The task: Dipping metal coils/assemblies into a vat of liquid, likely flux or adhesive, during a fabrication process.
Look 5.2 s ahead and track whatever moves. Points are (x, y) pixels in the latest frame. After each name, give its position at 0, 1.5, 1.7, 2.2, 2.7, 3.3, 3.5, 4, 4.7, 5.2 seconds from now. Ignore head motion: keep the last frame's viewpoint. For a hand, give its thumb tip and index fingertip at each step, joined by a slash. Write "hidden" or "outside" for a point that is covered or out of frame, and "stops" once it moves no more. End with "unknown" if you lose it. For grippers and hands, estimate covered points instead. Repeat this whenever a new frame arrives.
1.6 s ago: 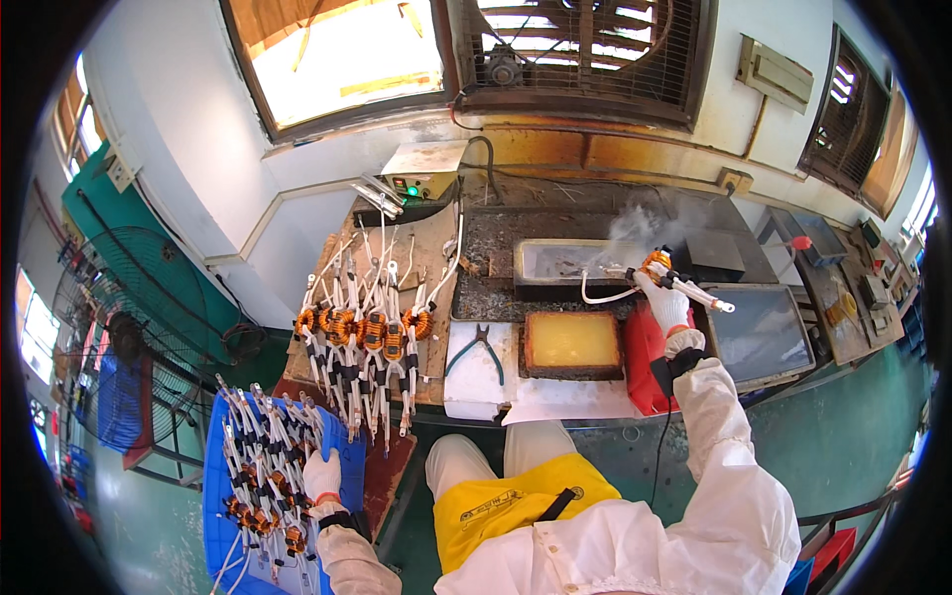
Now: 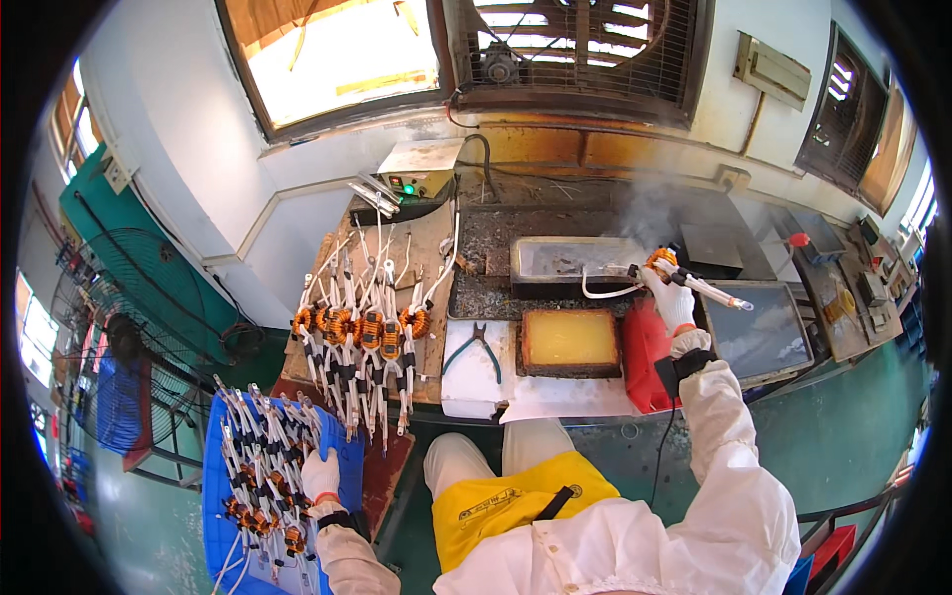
copper toroidal coil with white leads: (662, 262) (713, 308) (720, 331) (724, 367) (685, 387) (656, 365) (636, 356) (608, 344) (624, 391) (558, 339)
left hand: (330, 449)/(323, 456) (333, 447)/(315, 447) (322, 443)/(307, 439) (508, 429)/(509, 420) (665, 433)/(665, 406) (653, 396)/(648, 390) (647, 390)/(643, 391) (618, 378)/(619, 381) (607, 419)/(604, 415) (566, 373)/(565, 375)
right hand: (646, 274)/(657, 270) (731, 302)/(708, 299) (744, 326)/(712, 314) (738, 363)/(724, 346) (713, 394)/(698, 383) (702, 405)/(684, 405) (700, 407)/(694, 397) (668, 409)/(660, 399) (753, 322)/(751, 322) (730, 328)/(721, 325)

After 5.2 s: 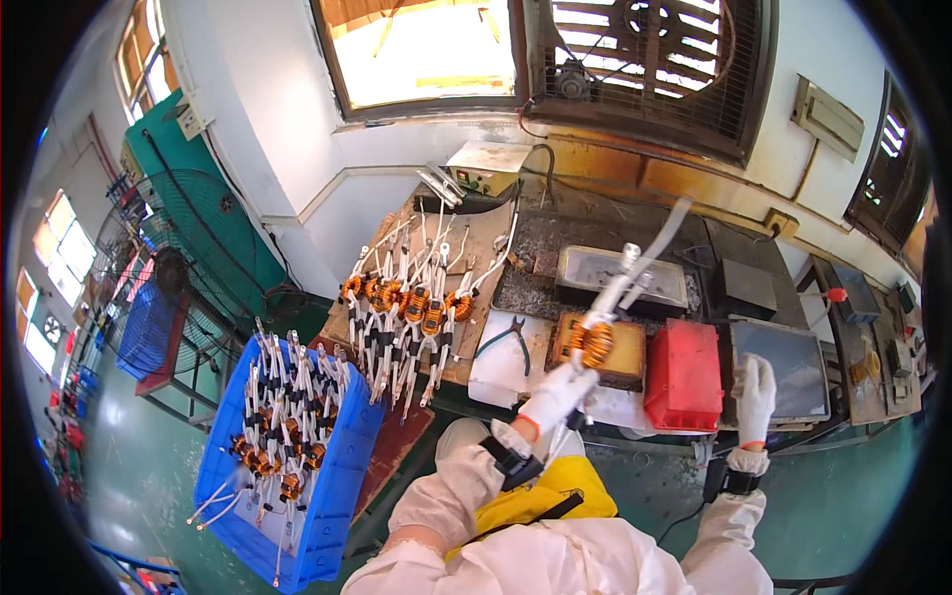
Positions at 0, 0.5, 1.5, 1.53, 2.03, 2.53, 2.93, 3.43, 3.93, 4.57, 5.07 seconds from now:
copper toroidal coil with white leads: (591, 342) (474, 323) (466, 301) (466, 302) (468, 302) (472, 306) (473, 305) (461, 299) (450, 301) stops
left hand: (592, 376)/(590, 378) (485, 346)/(482, 354) (482, 314)/(472, 327) (482, 317)/(471, 329) (484, 323)/(473, 332) (484, 328)/(469, 336) (484, 325)/(469, 333) (464, 316)/(468, 327) (457, 317)/(468, 325) (466, 337)/(442, 332) (463, 343)/(440, 335)
right hand: (753, 360)/(745, 356) (693, 359)/(685, 364) stops

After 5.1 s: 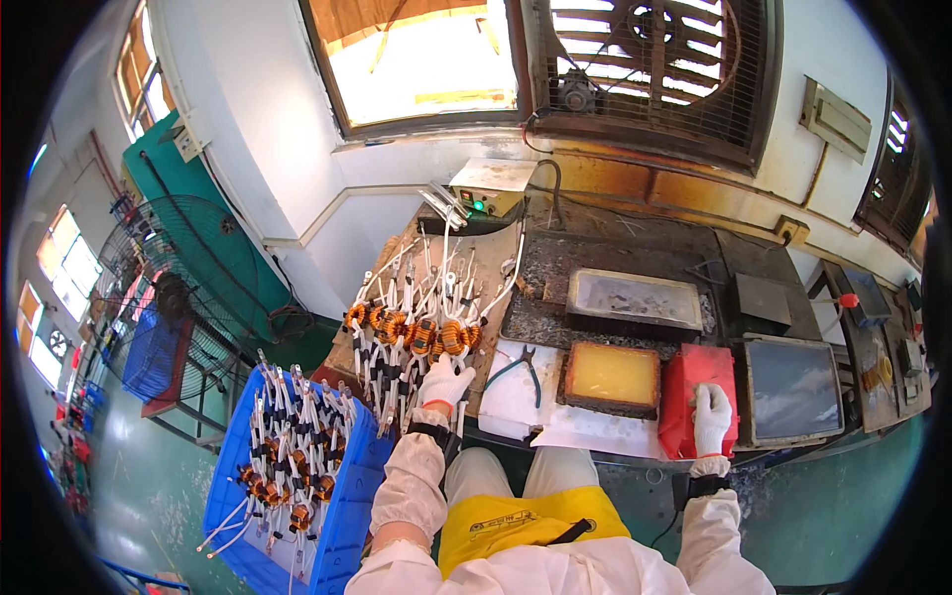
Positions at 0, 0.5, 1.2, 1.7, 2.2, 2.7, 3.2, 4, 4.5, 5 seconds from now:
copper toroidal coil with white leads: (299, 516) (299, 516) (299, 516) (303, 515) (306, 512) (271, 497) (323, 484) (482, 472) (558, 475) (613, 437)
left hand: (470, 372)/(447, 363) (472, 377)/(446, 363) (339, 460)/(322, 450) (318, 518)/(300, 514) (311, 518)/(305, 512) (289, 503)/(277, 501) (322, 476)/(313, 471) (470, 459)/(463, 449) (563, 476)/(563, 449) (498, 446)/(503, 435)
right hand: (702, 388)/(696, 391) (704, 388)/(697, 391) (717, 380)/(710, 380) (717, 376)/(710, 377) (716, 378)/(710, 379) (721, 381)/(713, 381) (608, 426)/(601, 418) (586, 454)/(585, 424) (544, 487)/(557, 453) (592, 460)/(596, 435)

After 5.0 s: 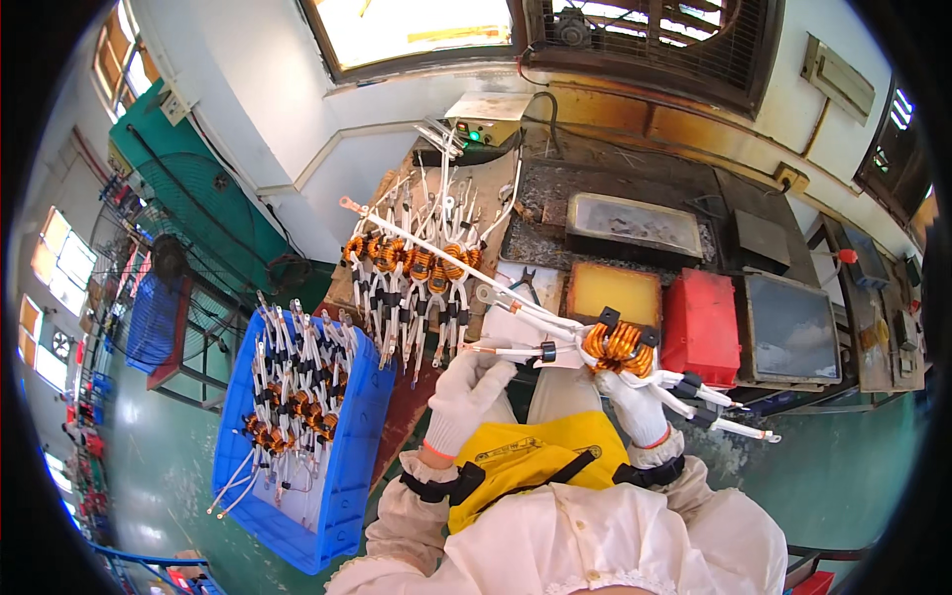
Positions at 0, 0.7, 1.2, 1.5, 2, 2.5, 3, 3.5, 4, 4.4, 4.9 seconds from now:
copper toroidal coil with white leads: (619, 348) (624, 358) (622, 354) (630, 355) (627, 360) (628, 369) (659, 346) (668, 340) (685, 346) (696, 347) (708, 344)
left hand: (502, 362)/(506, 353) (555, 357)/(555, 338) (534, 345)/(545, 343) (541, 348)/(541, 338) (491, 321)/(497, 313) (456, 299)/(469, 297) (466, 317)/(488, 329) (605, 409)/(614, 424) (530, 321)/(558, 330) (540, 319)/(553, 330) (556, 334)/(575, 344)
right hand: (597, 377)/(600, 352) (592, 385)/(600, 356) (596, 392)/(590, 379) (614, 386)/(606, 369) (615, 386)/(607, 379) (632, 387)/(621, 372) (667, 371)/(655, 339) (652, 359)/(654, 334) (677, 367)/(678, 346) (686, 368)/(687, 346) (696, 362)/(697, 343)

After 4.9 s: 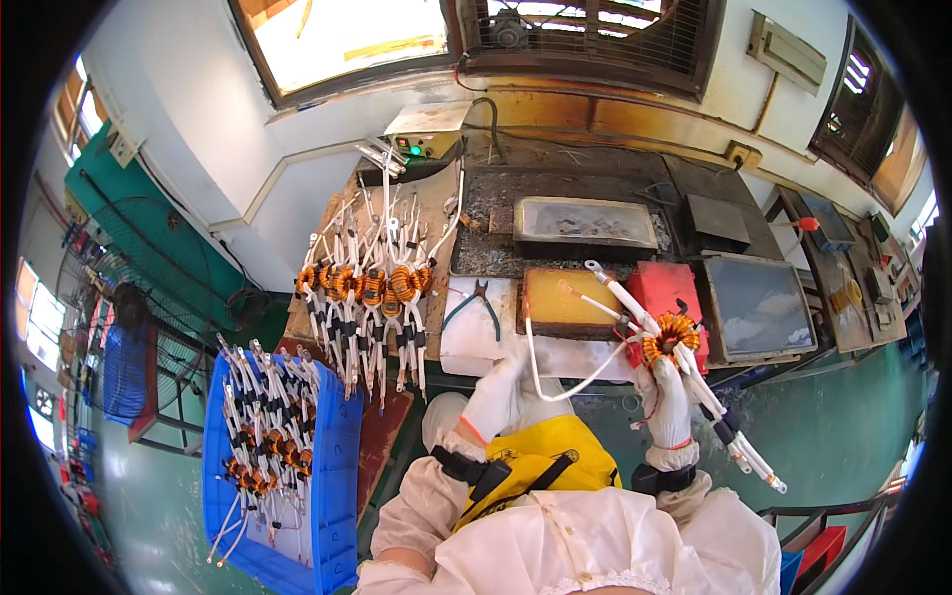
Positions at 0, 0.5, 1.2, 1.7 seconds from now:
copper toroidal coil with white leads: (671, 339) (648, 334) (638, 333) (636, 332)
left hand: (513, 345)/(535, 353) (566, 374)/(577, 389) (528, 339)/(539, 357) (528, 337)/(538, 354)
right hand: (662, 357)/(660, 337) (634, 348)/(643, 335) (618, 344)/(630, 340) (616, 340)/(630, 338)

